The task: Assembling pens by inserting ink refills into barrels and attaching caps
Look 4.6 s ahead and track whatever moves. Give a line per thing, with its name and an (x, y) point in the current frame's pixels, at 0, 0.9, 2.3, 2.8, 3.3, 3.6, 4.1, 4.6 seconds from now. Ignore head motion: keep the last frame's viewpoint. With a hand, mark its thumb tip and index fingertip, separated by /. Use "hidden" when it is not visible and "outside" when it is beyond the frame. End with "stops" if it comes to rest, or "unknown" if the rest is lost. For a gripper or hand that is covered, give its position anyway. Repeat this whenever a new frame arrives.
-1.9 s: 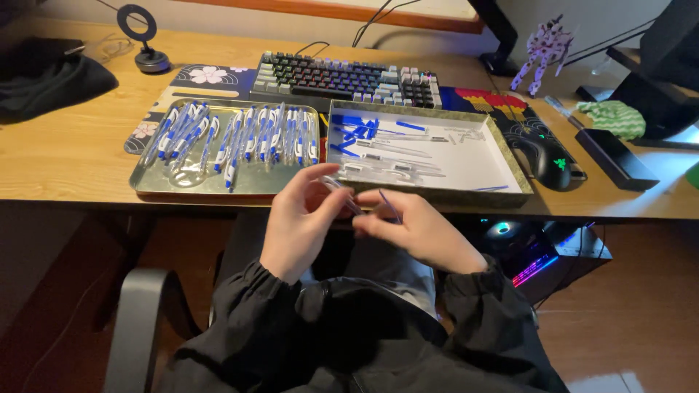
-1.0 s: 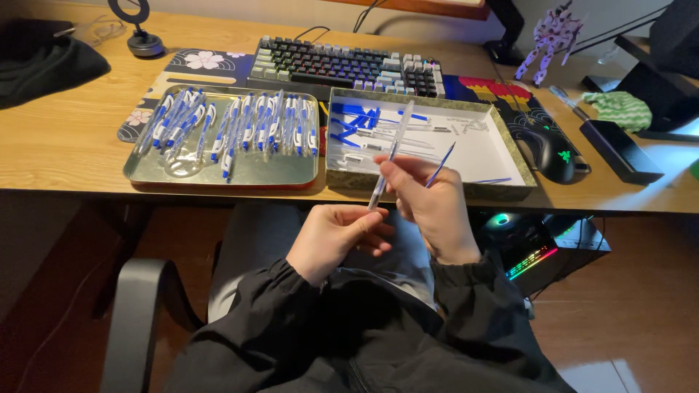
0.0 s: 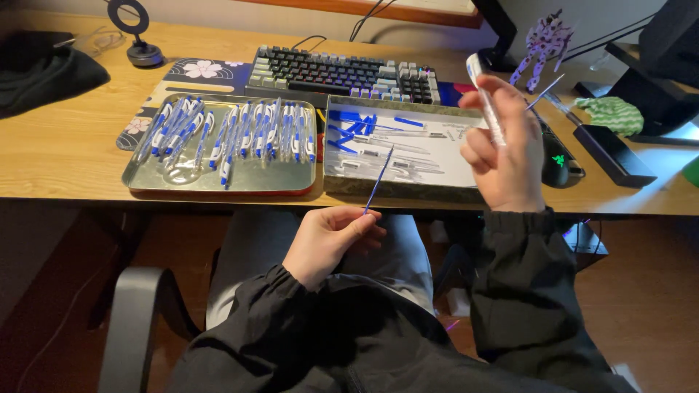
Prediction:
clear pen barrel with white clip: (487, 103) (458, 166) hidden hidden hidden hidden hidden hidden
blue ink refill: (540, 96) (489, 150) (409, 137) (416, 141) (424, 138) (487, 113) (491, 136) (427, 148)
blue ink refill: (378, 181) (366, 175) (355, 168) (358, 169) (369, 184) stops
small metal spring: (390, 152) (375, 143) (363, 134) (367, 137) (379, 162) (438, 125) (479, 148) hidden
left hand: (371, 218)/(381, 219) (365, 214)/(373, 211) (356, 208)/(365, 208) (357, 209)/(365, 211) (365, 214)/(370, 213) (365, 215)/(371, 214) (366, 218)/(371, 217) (370, 217)/(376, 217)
right hand: (500, 90)/(478, 83) (469, 174)/(466, 169) (389, 160)/(386, 147) (389, 149)/(388, 145) (380, 157)/(376, 149) (439, 130)/(437, 122) (486, 155)/(479, 148) (398, 162)/(379, 156)

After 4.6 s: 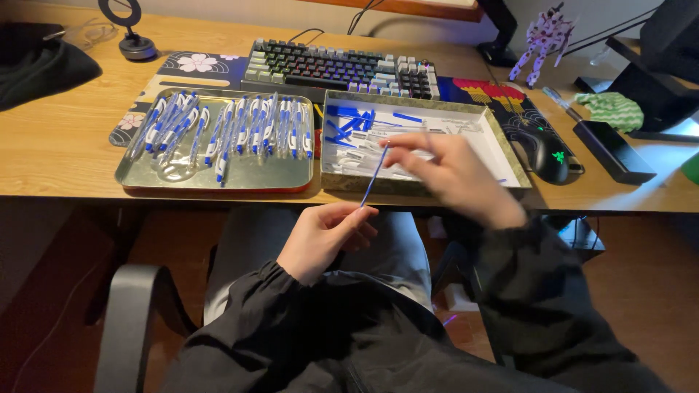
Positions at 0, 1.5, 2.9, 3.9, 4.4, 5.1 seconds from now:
blue ink refill: (428, 142) (464, 144) (526, 121) (456, 163) (437, 169) (427, 172)
blue ink refill: (374, 177) (445, 160) (474, 175) stops
left hand: (369, 211)/(376, 212) (364, 210)/(375, 218) (361, 210)/(377, 224) (240, 119)/(232, 101) (228, 139)/(219, 141) (202, 146)/(198, 143)
right hand: (399, 155)/(380, 150) (453, 164)/(451, 164) (492, 127)/(474, 144) (455, 142)/(429, 154) (433, 149)/(409, 162) (421, 153)/(398, 165)

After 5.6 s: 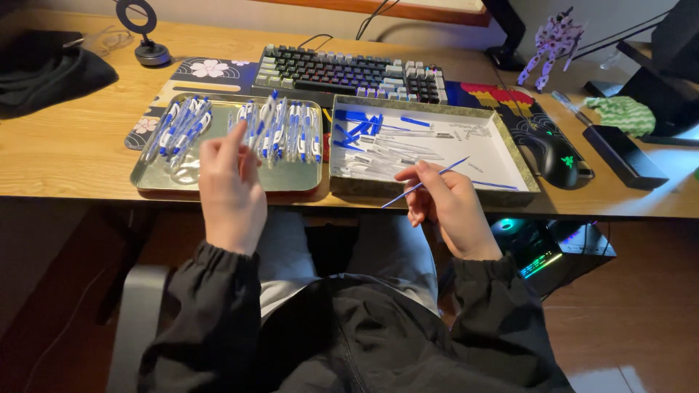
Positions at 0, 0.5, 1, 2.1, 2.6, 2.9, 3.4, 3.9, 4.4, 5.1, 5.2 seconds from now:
blue ink refill: (426, 182) (409, 186) (387, 189) (385, 196) (383, 210) (396, 194) (401, 171) (428, 184) (480, 165) (419, 181) (424, 177)
clear pen barrel with white clip: (260, 127) (338, 165) (312, 165) (338, 203) (336, 201) (343, 203) (349, 210) (367, 210) (375, 226) (371, 223) (369, 222)
blue pen plunger: hidden (328, 173) (325, 146) (320, 152) (316, 154) (331, 163) (350, 168) (382, 192) (428, 167) (410, 200) (411, 196)
left hand: (243, 158)/(240, 125) (327, 183)/(324, 164) (310, 174)/(308, 163) (336, 178)/(333, 166) (335, 181)/(329, 169) (355, 190)/(351, 174) (362, 201)/(359, 188) (369, 224)/(368, 210) (373, 240)/(376, 236) (369, 237)/(375, 228) (370, 236)/(374, 228)
right hand: (419, 164)/(397, 177) (403, 171)/(383, 181) (379, 182)/(358, 184) (371, 188)/(349, 174) (360, 202)/(342, 190) (372, 185)/(350, 183) (385, 172)/(368, 189) (379, 181)/(373, 180) (434, 154)/(422, 159) (406, 175)/(401, 185) (408, 172)/(400, 181)

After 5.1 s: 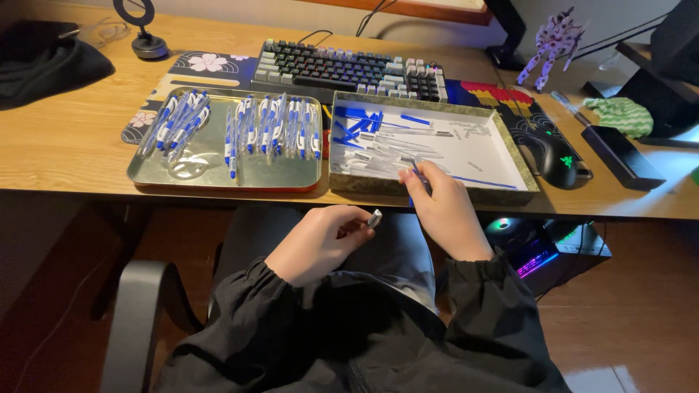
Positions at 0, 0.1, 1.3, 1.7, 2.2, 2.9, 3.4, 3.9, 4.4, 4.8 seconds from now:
blue ink refill: (422, 178) (426, 174) (475, 157) (495, 162) (529, 161) (479, 156) (474, 118) (465, 115) (393, 195) (428, 177)
clear pen barrel with white clip: (372, 219) (371, 218) (371, 221) (372, 222) (372, 221) (371, 221) (373, 225) (360, 216) (368, 219) (369, 182)
blue pen plunger: (412, 196) (413, 193) (442, 174) (473, 178) (502, 181) (448, 166) (429, 132) (395, 125) stops
left hand: (370, 233)/(376, 225) (371, 232)/(376, 224) (368, 236)/(374, 227) (369, 237)/(374, 229) (371, 233)/(368, 241) (367, 235)/(374, 228) (370, 238)/(376, 231) (359, 230)/(368, 203) (351, 195)/(352, 174) (333, 180)/(336, 166)
right hand: (408, 171)/(403, 182) (411, 168)/(402, 177) (447, 153)/(431, 155) (480, 165)/(465, 174) (508, 164)/(493, 180) (451, 161)/(447, 156) (448, 125)/(439, 129) (444, 120)/(434, 125) (373, 213)/(365, 203) (397, 190)/(394, 180)

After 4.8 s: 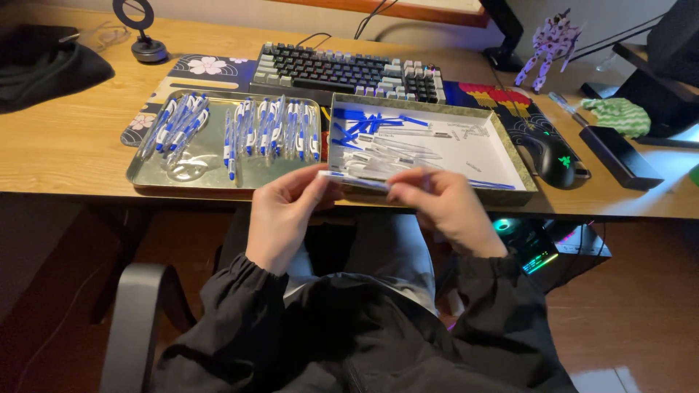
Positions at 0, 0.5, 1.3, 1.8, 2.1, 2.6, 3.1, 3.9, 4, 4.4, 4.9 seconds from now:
blue ink refill: (425, 177) (426, 161) (578, 142) (536, 134) (506, 146) (487, 123) (395, 142) (419, 149) (427, 145) (505, 127) (510, 135)
clear pen barrel with white clip: (366, 182) (392, 163) (561, 116) (502, 139) (463, 147) (445, 106) (392, 167) hidden hidden hidden hidden
blue ink refill: hidden (386, 182) (399, 216) (394, 202) (379, 186) (375, 181) stops
small metal spring: hidden hidden (418, 193) (410, 177) (390, 160) (384, 152) (383, 152) (383, 155) (378, 153) (470, 139) hidden
left hand: (330, 180)/(333, 167) (383, 219)/(386, 213) (386, 247)/(385, 246) (378, 238)/(379, 242) (370, 227)/(375, 223) (367, 223)/(372, 220) (366, 221)/(370, 218) (364, 222)/(368, 219) stops
right hand: (394, 189)/(391, 179) (391, 174)/(390, 169) (531, 135)/(524, 127) (484, 161)/(484, 102) (477, 159)/(455, 116) (437, 133)/(451, 116) (380, 170)/(380, 163) (372, 159)/(364, 156) (385, 150)/(377, 146) (469, 140)/(472, 132) (491, 156)/(488, 147)

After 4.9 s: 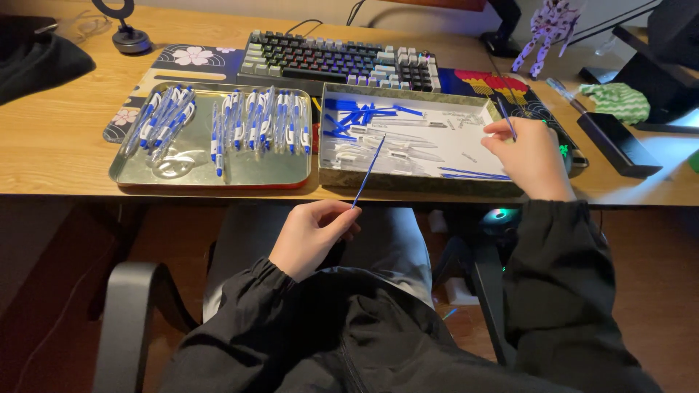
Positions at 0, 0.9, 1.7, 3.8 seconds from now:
blue ink refill: (508, 120) (405, 161) (501, 122) (518, 125)
blue ink refill: (368, 171) (368, 168) (477, 120) (463, 167)
right hand: (488, 143)/(485, 133) (376, 168)/(365, 160) (477, 133)/(471, 129) (491, 124)/(480, 163)

